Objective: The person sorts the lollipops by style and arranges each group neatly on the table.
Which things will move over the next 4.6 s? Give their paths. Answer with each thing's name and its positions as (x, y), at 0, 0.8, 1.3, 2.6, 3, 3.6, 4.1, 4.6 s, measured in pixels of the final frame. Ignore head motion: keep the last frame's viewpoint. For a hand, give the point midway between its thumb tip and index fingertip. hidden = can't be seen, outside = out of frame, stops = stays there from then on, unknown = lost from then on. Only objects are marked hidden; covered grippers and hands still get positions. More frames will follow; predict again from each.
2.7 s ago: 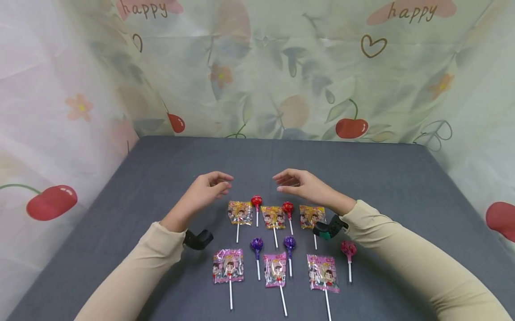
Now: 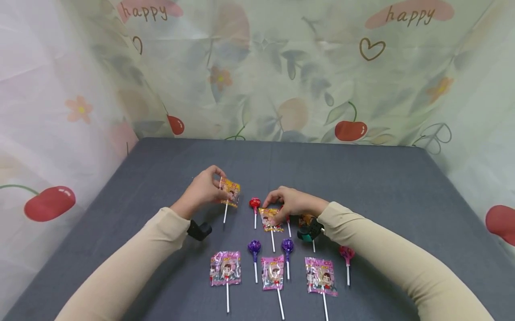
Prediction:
flat lollipop in orange wrapper: (229, 193) (225, 172) (234, 175) (238, 179) stops
left hand: (229, 186) (220, 166) (229, 169) (232, 177) (232, 179) stops

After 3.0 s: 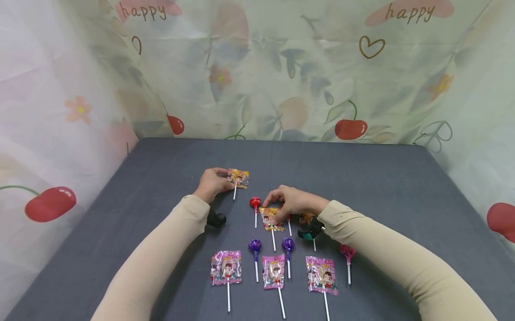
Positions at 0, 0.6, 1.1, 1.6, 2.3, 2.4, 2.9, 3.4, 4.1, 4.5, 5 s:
flat lollipop in orange wrapper: (272, 220) (272, 220) (272, 220) (271, 219) (271, 214) (271, 213) (274, 209) (273, 208) (262, 160) (259, 179) (258, 180)
right hand: (268, 214) (268, 214) (268, 214) (270, 212) (270, 207) (270, 207) (270, 204) (269, 201) (262, 156) (259, 173) (259, 175)

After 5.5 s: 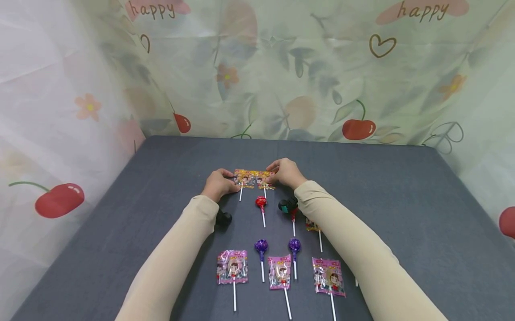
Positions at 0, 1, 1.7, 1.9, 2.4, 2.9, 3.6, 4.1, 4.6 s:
right hand: (266, 175) (266, 175) (268, 167) (274, 156) (301, 154) (311, 194) (311, 215) stops

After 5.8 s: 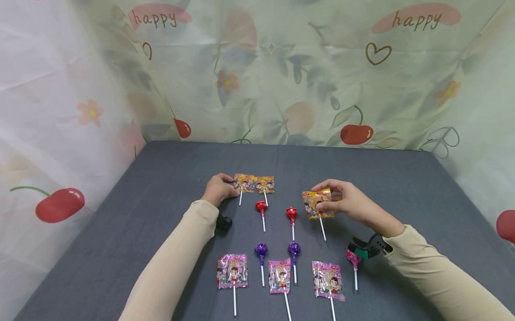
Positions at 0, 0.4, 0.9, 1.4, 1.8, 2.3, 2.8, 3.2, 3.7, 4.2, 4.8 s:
flat lollipop in orange wrapper: (318, 204) (314, 185) (296, 160) (286, 172) (285, 182) stops
right hand: (312, 196) (312, 176) (299, 151) (289, 164) (288, 172) (288, 176) (288, 178) (289, 178) (288, 178) (289, 170) (306, 209)

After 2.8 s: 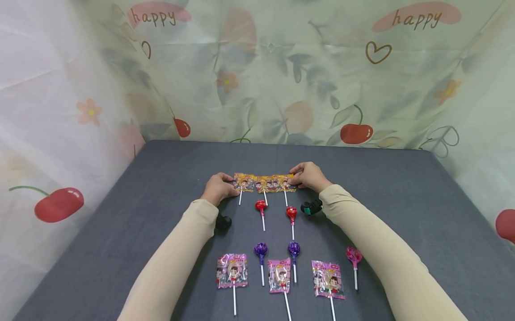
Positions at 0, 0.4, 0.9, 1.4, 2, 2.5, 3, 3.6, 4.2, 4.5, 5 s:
flat lollipop in pink wrapper: (327, 280) (327, 280) (327, 280) (327, 280) (327, 280) (327, 280) (326, 279) (323, 269) (319, 219) (318, 187) (310, 164)
right hand: (288, 177) (288, 177) (288, 178) (288, 169) (306, 208) (313, 262) (315, 275) (311, 261) (314, 212) (316, 181) (308, 157)

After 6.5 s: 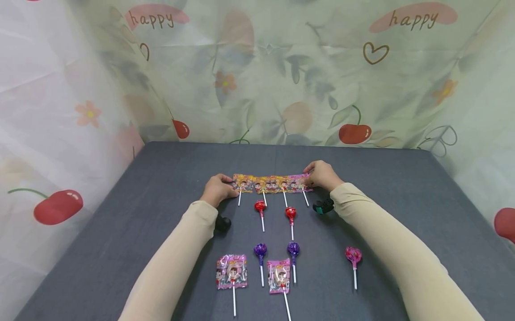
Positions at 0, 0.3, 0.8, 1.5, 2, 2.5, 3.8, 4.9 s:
right hand: (301, 178) (302, 177) (302, 178) (302, 177) (302, 167) (283, 201) (273, 272) (272, 262)

